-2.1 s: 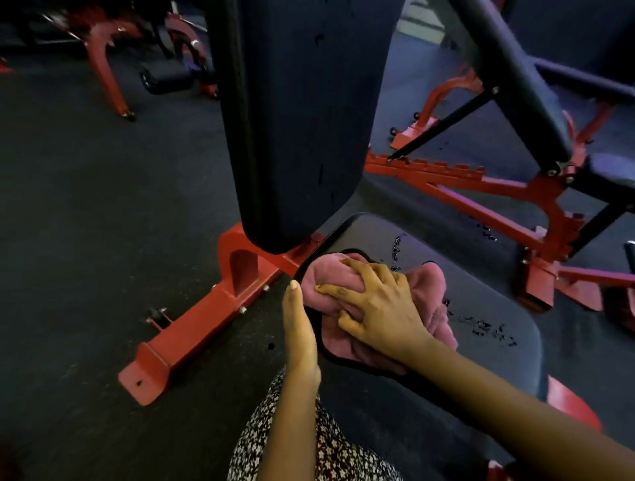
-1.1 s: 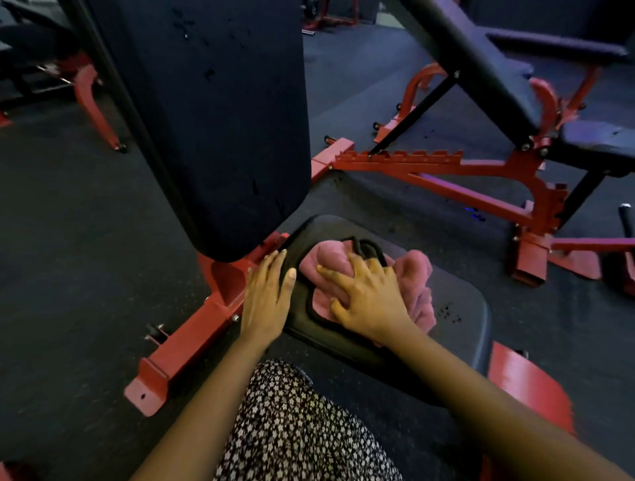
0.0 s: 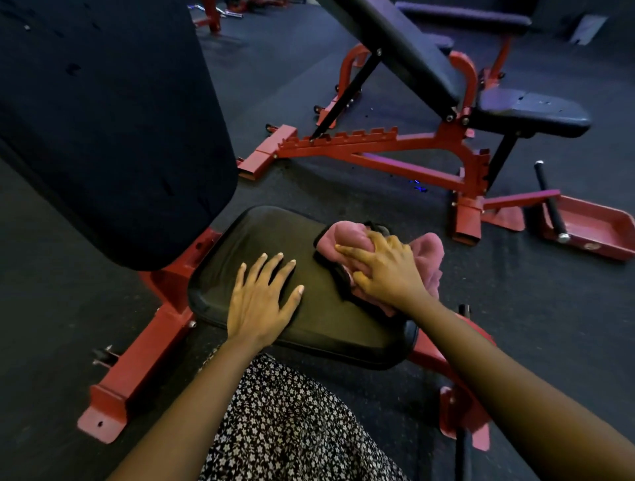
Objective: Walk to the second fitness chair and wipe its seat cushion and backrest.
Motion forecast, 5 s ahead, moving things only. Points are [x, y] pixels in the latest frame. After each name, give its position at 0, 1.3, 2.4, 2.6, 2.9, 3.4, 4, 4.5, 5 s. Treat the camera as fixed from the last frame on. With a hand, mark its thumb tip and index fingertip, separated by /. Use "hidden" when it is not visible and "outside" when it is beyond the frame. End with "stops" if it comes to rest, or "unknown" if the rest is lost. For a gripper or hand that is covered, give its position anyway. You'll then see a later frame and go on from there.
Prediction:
pink and grey cleaning cloth: [379, 263] [356, 232] [401, 333] [351, 328] [269, 313] [219, 273] [264, 226] [318, 221] [236, 175]
left hand: [299, 286]/[290, 261] [333, 273]/[319, 254] [257, 355]/[241, 336] [224, 363]/[223, 352] [194, 356]/[229, 340] [162, 312]/[208, 297] [198, 293]/[189, 305] [303, 273]/[278, 252] [152, 206]/[111, 171]
right hand: [354, 268]/[341, 245] [348, 235]/[337, 210] [384, 385]/[354, 367] [344, 384]/[312, 381] [261, 364]/[251, 354] [197, 291]/[178, 287] [246, 226]/[231, 218] [306, 213]/[295, 199] [216, 158]/[197, 117]

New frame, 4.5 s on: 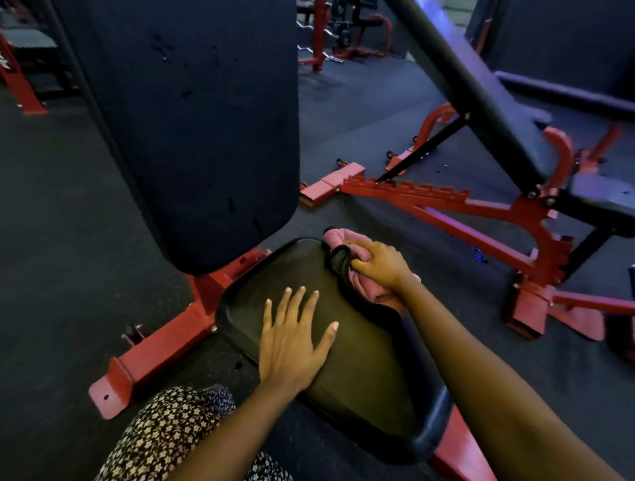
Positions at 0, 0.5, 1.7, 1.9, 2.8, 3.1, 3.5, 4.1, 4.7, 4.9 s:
pink and grey cleaning cloth: [362, 270] [295, 211] outside [185, 63] [289, 100] [243, 186] [214, 232] [313, 150] [295, 202] [290, 201]
left hand: [332, 322]/[313, 290] [209, 226]/[187, 185] outside outside [103, 71]/[63, 44] [107, 68]/[63, 45] [167, 165]/[100, 132] [185, 183]/[102, 140] [181, 186]/[105, 141] [176, 186]/[107, 144]
right hand: [352, 259]/[345, 241] [281, 191]/[275, 152] outside [154, 64]/outside [294, 78]/[302, 59] [233, 186]/[246, 138] [225, 221]/[240, 184] [317, 109]/[323, 90] [300, 181]/[314, 163] [296, 171]/[311, 154]

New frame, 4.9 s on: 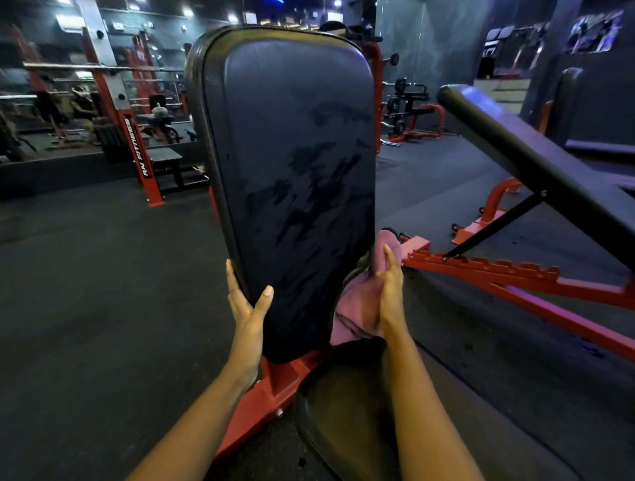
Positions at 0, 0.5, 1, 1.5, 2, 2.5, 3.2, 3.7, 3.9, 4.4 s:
pink and grey cleaning cloth: [366, 293] [349, 316] [278, 392] [282, 326] [255, 239] [268, 65] [378, 184] [377, 258] [372, 278] outside
left hand: [281, 293]/[232, 258] [265, 287]/[231, 259] [243, 282]/[238, 257] [174, 325]/[184, 307] [154, 229]/[184, 220] [211, 158]/[229, 154] [234, 146]/[204, 129] [242, 154]/[210, 127] [244, 168]/[211, 142] outside/[205, 478]
right hand: [373, 265]/[385, 248] [361, 290]/[386, 291] [264, 360]/[303, 331] [263, 360]/[254, 349] [219, 259]/[217, 255] [218, 15]/outside [389, 162]/[388, 152] [380, 230]/[390, 220] [382, 245]/[393, 234] outside

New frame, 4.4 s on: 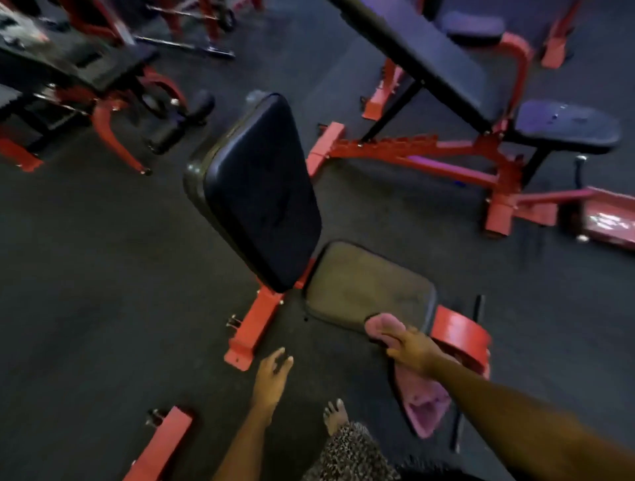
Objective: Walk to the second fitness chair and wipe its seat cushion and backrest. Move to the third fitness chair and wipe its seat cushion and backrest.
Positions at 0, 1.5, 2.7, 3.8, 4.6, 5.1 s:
pink and grey cleaning cloth: [412, 377] outside [594, 95] [555, 103] [584, 116] [608, 115]
left hand: [296, 364]/[291, 354] outside [541, 121]/[526, 133] [525, 127]/[509, 140] [549, 133]/[531, 151] [553, 129]/[532, 151]
right hand: [390, 354]/[385, 330] outside [584, 101]/[566, 95] [540, 107]/[532, 100] [572, 117]/[561, 110] [596, 118]/[588, 110]

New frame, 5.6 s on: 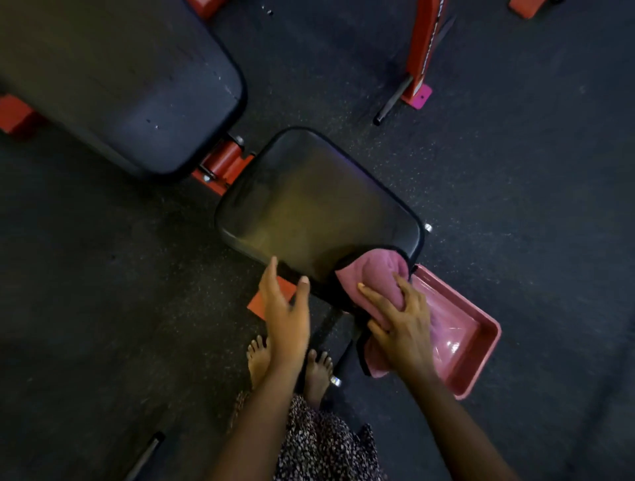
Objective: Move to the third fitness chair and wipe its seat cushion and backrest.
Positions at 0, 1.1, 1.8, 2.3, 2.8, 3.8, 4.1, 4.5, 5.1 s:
pink and grey cleaning cloth: [382, 303] [409, 209] [386, 299] [317, 308] [215, 264] [246, 196] [271, 169] [314, 149] [359, 190]
left hand: [307, 270]/[281, 249] [342, 224]/[324, 195] [345, 224]/[328, 195] [297, 237]/[300, 207] [142, 263]/[144, 251] [222, 254]/[240, 253] [220, 232]/[238, 237] [229, 226]/[244, 236] [214, 242]/[215, 252]
right hand: [373, 306]/[367, 274] [395, 199]/[402, 170] [388, 279]/[420, 277] [315, 287]/[350, 313] [203, 286]/[178, 249] [226, 203]/[208, 194] [250, 168]/[235, 156] [304, 134]/[296, 112] [352, 188]/[351, 152]

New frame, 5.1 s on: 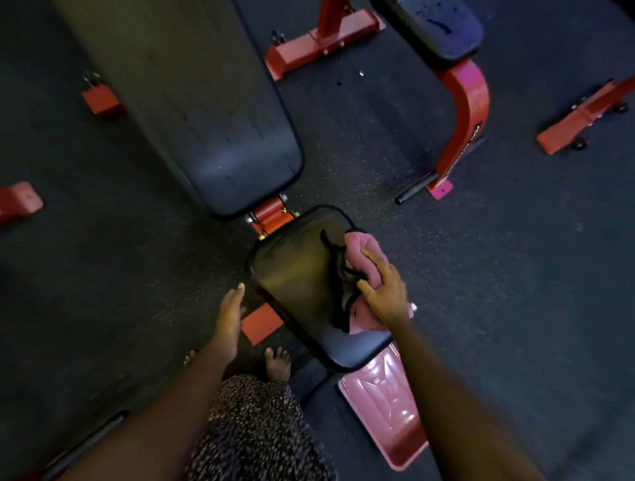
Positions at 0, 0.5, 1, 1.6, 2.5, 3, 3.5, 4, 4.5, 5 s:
pink and grey cleaning cloth: [362, 283] [233, 231] outside outside outside outside outside outside outside outside
left hand: [242, 284]/[237, 287] [86, 234]/[88, 227] outside outside outside outside outside outside outside outside
right hand: [357, 281]/[365, 251] [219, 224]/[232, 177] outside outside outside outside outside outside outside outside

